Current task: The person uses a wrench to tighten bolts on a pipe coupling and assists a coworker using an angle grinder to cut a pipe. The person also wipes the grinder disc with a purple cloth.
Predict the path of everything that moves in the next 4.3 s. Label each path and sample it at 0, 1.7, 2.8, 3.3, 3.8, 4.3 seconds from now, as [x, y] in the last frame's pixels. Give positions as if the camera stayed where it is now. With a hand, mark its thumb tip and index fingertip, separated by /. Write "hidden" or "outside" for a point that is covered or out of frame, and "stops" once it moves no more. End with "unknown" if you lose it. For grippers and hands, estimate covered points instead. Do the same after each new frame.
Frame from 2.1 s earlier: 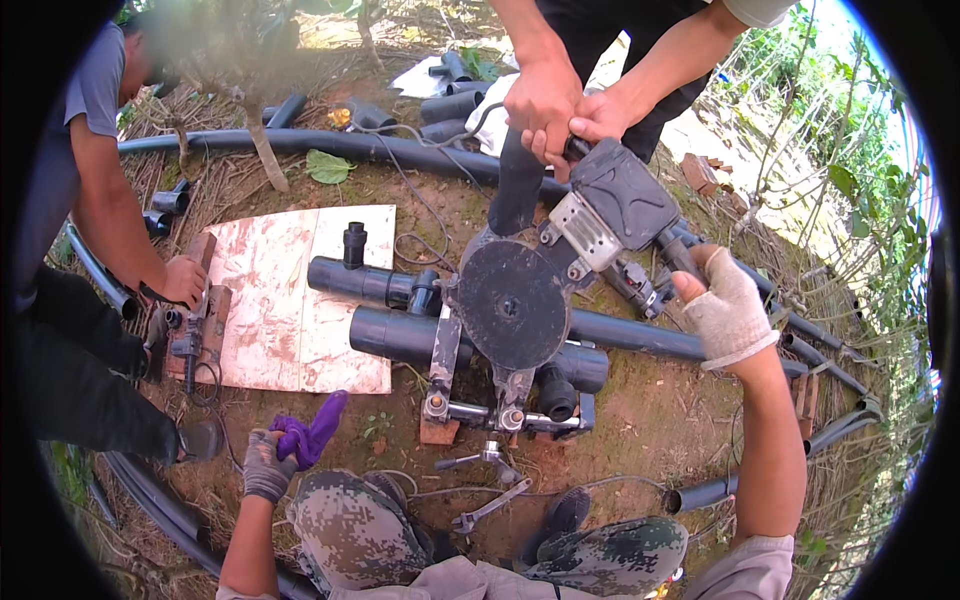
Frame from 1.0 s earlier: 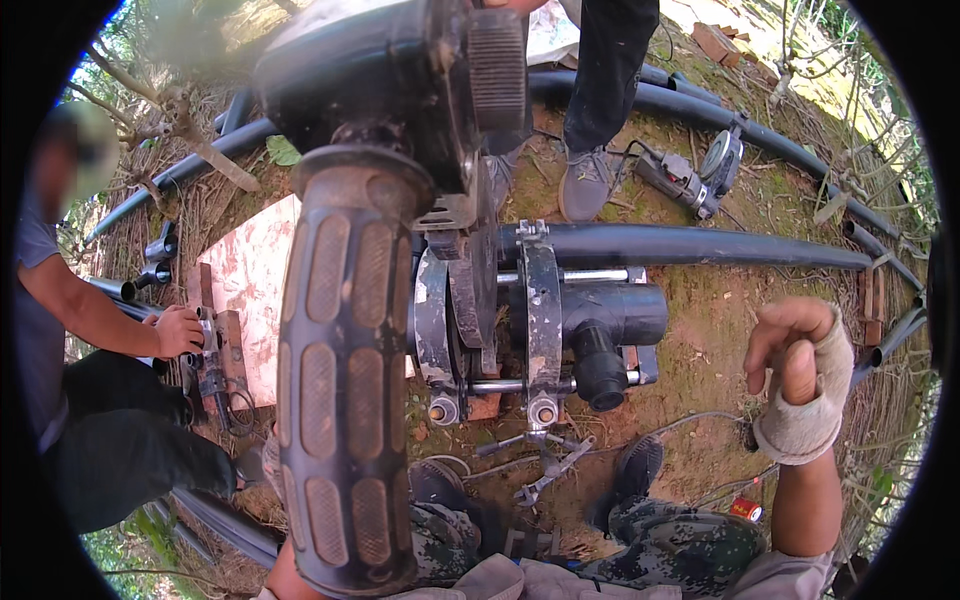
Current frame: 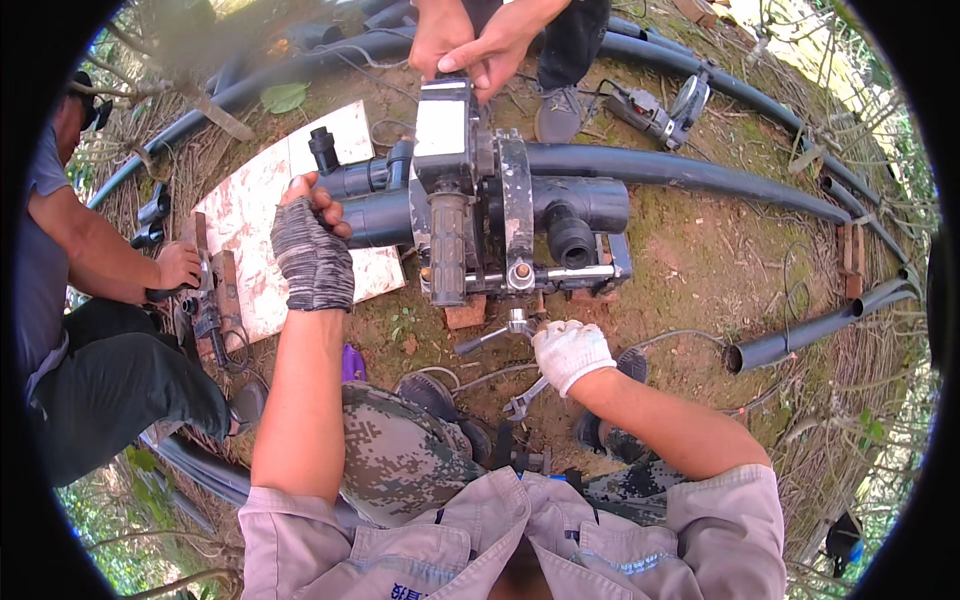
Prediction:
metal crank handle of pipe clamp: [518, 324] [522, 324] [527, 331] [505, 340] [501, 332] [498, 331]
left hand: [299, 179]/[313, 176] [514, 376]/[492, 350] [491, 354]/[489, 343] [502, 357]/[490, 346] [497, 350]/[485, 349] [496, 340]/[486, 336]
right hand: [553, 351]/[553, 344] [533, 339]/[543, 331] [531, 334]/[541, 335] [518, 336]/[529, 337] [513, 335]/[523, 336] [509, 336]/[519, 336]

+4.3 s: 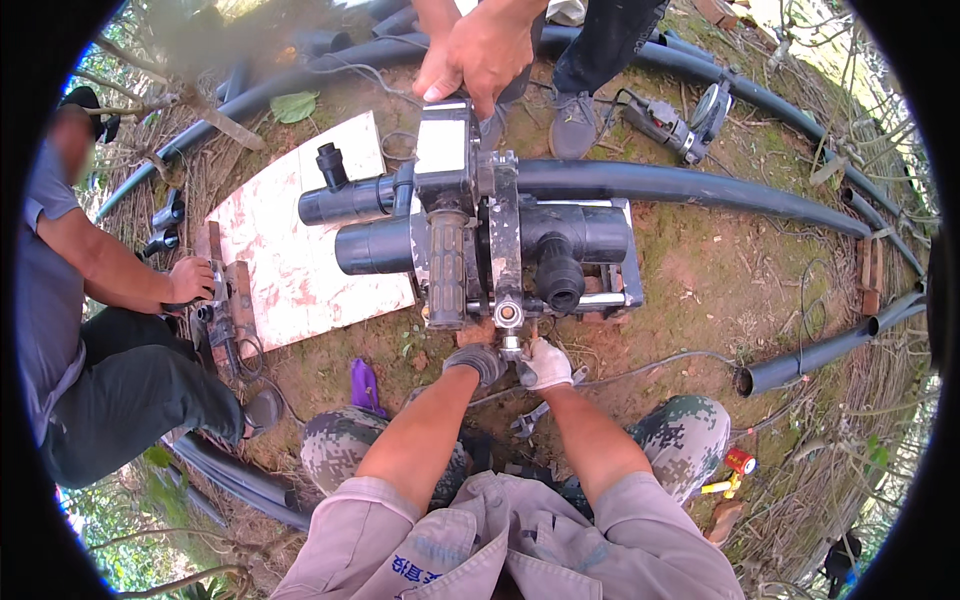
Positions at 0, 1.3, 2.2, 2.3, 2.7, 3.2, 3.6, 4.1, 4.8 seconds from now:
metal crank handle of pipe clamp: [510, 348] [510, 329] [501, 328] [500, 328] [503, 326] [502, 325] [502, 327] [507, 324] [509, 323]
right hand: [519, 355]/[530, 354] [513, 365]/[514, 356] stops

